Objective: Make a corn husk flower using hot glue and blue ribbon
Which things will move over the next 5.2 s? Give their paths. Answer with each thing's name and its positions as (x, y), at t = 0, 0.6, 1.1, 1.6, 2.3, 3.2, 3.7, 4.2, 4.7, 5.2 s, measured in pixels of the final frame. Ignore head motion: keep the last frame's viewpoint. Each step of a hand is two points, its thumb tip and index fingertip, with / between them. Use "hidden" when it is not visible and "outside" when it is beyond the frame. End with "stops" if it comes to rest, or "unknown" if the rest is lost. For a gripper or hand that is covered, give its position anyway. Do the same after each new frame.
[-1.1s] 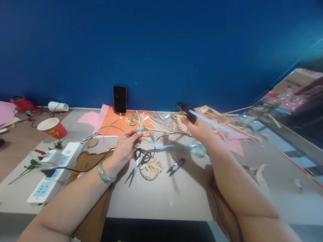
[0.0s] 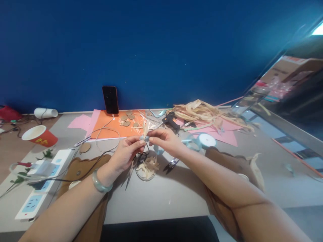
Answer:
right hand: (148, 139)/(146, 137) (148, 139)/(149, 138) (147, 138)/(152, 140) (147, 138)/(152, 140) (147, 139)/(151, 141) (147, 141)/(152, 144) (143, 147)/(147, 142) (146, 141)/(149, 145) (146, 142)/(147, 146) (148, 141)/(145, 141)

